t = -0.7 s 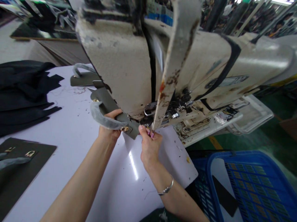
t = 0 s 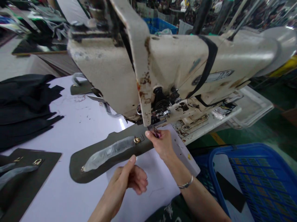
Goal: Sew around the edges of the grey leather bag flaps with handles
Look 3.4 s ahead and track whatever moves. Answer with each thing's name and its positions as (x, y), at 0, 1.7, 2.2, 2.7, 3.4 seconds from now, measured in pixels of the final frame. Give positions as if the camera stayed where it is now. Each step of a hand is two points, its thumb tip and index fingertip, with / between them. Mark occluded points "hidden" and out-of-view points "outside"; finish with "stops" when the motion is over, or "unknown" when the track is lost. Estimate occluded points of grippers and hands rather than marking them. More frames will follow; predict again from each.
grey leather bag flap with handle: (111, 154) (117, 143) (111, 138) (104, 149) (145, 163)
pink thread snips: (156, 134) (156, 132) (149, 132) (149, 131) (155, 130)
right hand: (148, 132)/(155, 142) (145, 128)/(142, 135) (140, 126)/(138, 134) (140, 124)/(138, 131) (143, 127)/(144, 134)

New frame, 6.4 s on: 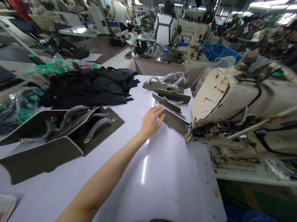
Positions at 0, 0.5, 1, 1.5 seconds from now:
grey leather bag flap with handle: (98, 129) (129, 136) (161, 147) (160, 142)
pink thread snips: hidden (222, 161) (183, 161) (192, 144)
left hand: (163, 115)/(162, 109) (131, 133)/(126, 131) (161, 134)/(158, 140) (164, 147)/(162, 143)

